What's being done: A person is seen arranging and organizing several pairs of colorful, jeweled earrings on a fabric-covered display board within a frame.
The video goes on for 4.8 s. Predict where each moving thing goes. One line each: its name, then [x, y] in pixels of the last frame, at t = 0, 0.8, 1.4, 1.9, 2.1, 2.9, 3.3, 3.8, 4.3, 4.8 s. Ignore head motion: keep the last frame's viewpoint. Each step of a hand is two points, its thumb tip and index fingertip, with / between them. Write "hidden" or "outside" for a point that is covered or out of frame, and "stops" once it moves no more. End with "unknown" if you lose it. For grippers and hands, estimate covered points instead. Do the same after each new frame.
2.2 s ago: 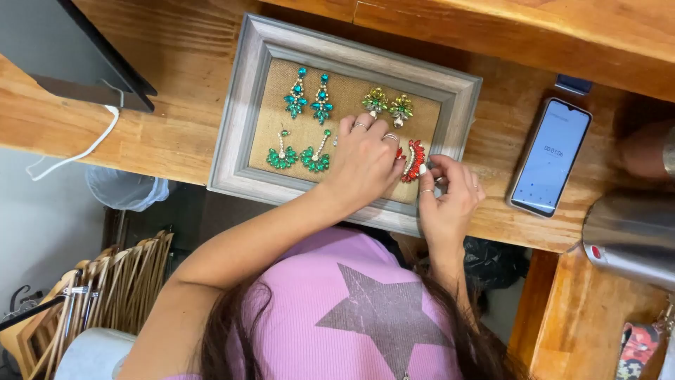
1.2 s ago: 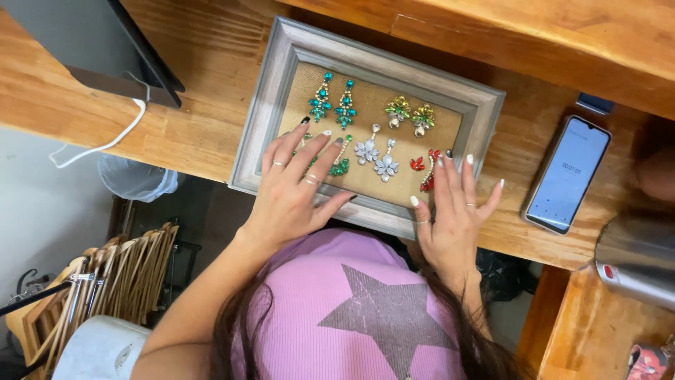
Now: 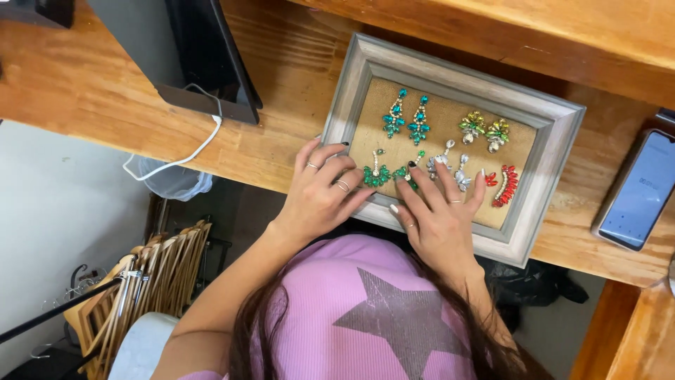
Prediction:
white flower drop earring: [461, 177] [461, 177] [461, 177] [461, 177] [461, 177] [461, 177] [461, 177] [461, 177] [461, 177] [460, 192]
left hand: [375, 189]/[363, 176] [368, 172]/[363, 162] [380, 152]/[378, 148] [379, 148]/[380, 144] [384, 151]/[385, 148] [395, 91]/[397, 88] [402, 88]/[396, 76] [406, 103]/[416, 101] [449, 147]/[446, 136] [457, 157]/[463, 155]
right hand: [396, 203]/[398, 181] [415, 191]/[422, 170] [372, 184]/[374, 176] [373, 181]/[382, 171] [375, 184]/[387, 171] [447, 122]/[444, 117] [426, 94]/[428, 98] [450, 102]/[446, 95] [460, 159]/[473, 158] [471, 178]/[476, 171]

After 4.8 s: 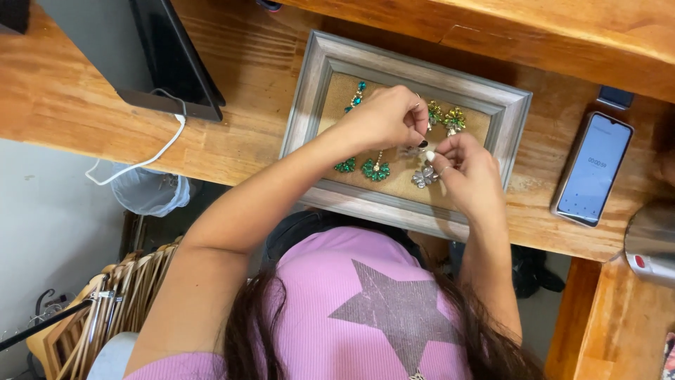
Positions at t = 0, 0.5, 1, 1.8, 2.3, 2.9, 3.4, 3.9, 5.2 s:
white flower drop earring: [409, 152] [407, 179] [405, 167] [405, 166] [402, 162] [409, 160] stops
left hand: [417, 139]/[422, 137] [412, 162]/[419, 158] [411, 148]/[416, 151] [418, 139]/[420, 143] [420, 137]/[422, 140] [402, 204]/[402, 169] [400, 211]/[399, 180] [403, 213]/[408, 171] [409, 200]/[409, 164]
right hand: [433, 160]/[437, 154] [431, 165]/[433, 158] [434, 154]/[436, 151] [458, 163]/[458, 161] [456, 173]/[457, 171] [429, 188]/[428, 162] [437, 172]/[410, 145] [458, 179]/[442, 151] [436, 153]/[445, 158]

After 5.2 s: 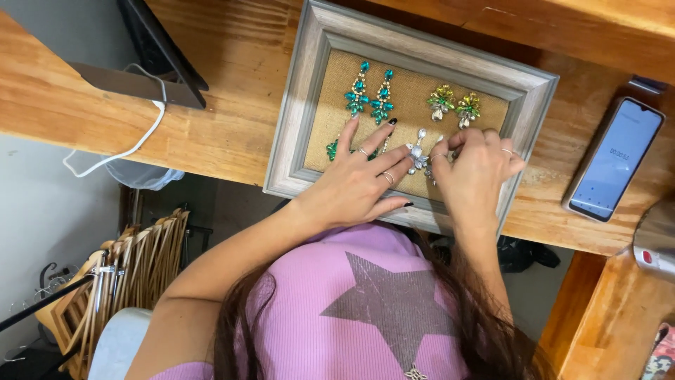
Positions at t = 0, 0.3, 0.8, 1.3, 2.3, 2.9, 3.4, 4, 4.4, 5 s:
left hand: [412, 201]/[413, 160] [411, 199]/[411, 160] [411, 199]/[410, 159] [411, 204]/[416, 161] [439, 236]/[453, 180] [388, 220]/[386, 193] [360, 207]/[352, 188] [429, 224]/[439, 178] [434, 227]/[440, 180] [462, 212]/[465, 167]
right hand: [444, 144]/[453, 150] [455, 143]/[464, 148] [457, 137]/[460, 142] [468, 163]/[470, 149] [471, 180]/[478, 160] [463, 157]/[469, 152] [465, 167]/[467, 154] [468, 163]/[460, 158] [458, 172]/[470, 166] [487, 166]/[504, 154]

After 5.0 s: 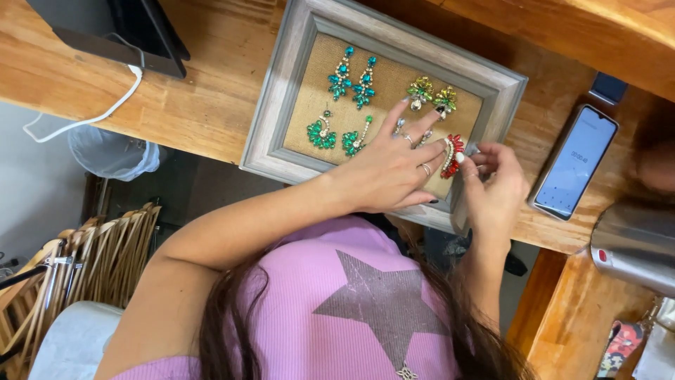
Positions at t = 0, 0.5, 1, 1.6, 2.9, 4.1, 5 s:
left hand: [437, 199]/[441, 155] [429, 208]/[436, 159] [423, 210]/[428, 157] [421, 192]/[426, 146] [388, 159]/[422, 136] [338, 136]/[341, 115] [328, 126]/[332, 103]
right hand: [462, 160]/[478, 149] [470, 149]/[478, 143] [468, 155]/[471, 144] [472, 152]/[473, 149] [442, 227]/[459, 189] [440, 150]/[444, 138] [409, 206]/[413, 182]

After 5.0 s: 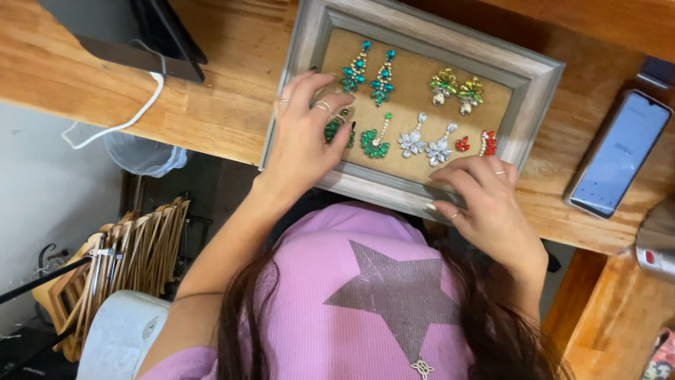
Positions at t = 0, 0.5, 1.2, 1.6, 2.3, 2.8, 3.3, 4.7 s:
left hand: [347, 125]/[350, 102] [350, 144]/[347, 110] [345, 114]/[351, 110] [345, 108]/[347, 110] [343, 143]/[343, 132] [381, 155]/[370, 129] [371, 155]/[355, 149] [456, 87]/[451, 69]
right hand: [432, 207]/[436, 182] [393, 182]/[406, 157] [394, 142]/[403, 144] [395, 126]/[404, 118] [395, 122]/[399, 120] [390, 123]/[399, 117] [389, 125]/[394, 122] [485, 96]/[493, 77]

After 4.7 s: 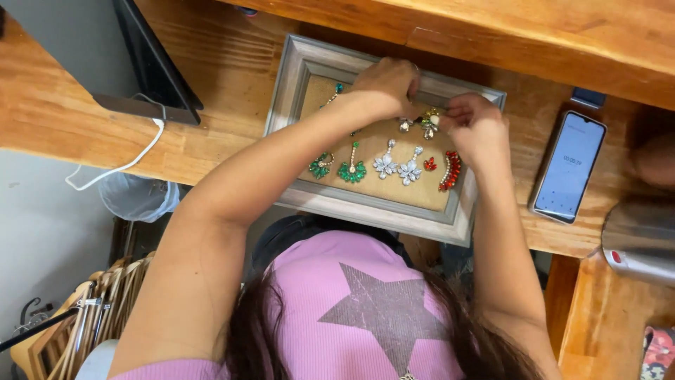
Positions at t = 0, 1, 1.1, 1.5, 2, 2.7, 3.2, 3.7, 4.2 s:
yellow-green jeweled earring: [407, 119] [393, 117] [391, 117] [393, 116] [395, 116] stops
yellow-green jeweled earring: [430, 122] [417, 127] [416, 127] [422, 123] stops
left hand: [417, 116]/[410, 102] [397, 104]/[405, 96] [396, 104]/[404, 95] [399, 103]/[407, 94] [401, 104]/[408, 94] [398, 101]/[403, 100] [374, 180]/[382, 155] [364, 191]/[367, 161] [313, 136]/[319, 129]
right hand: [443, 121]/[448, 106] [424, 116]/[422, 109] [422, 115]/[422, 108] [423, 109]/[427, 102] [427, 111]/[426, 106] [428, 113]/[429, 105] [431, 180]/[434, 165] [401, 194]/[414, 163] [377, 178]/[377, 174]

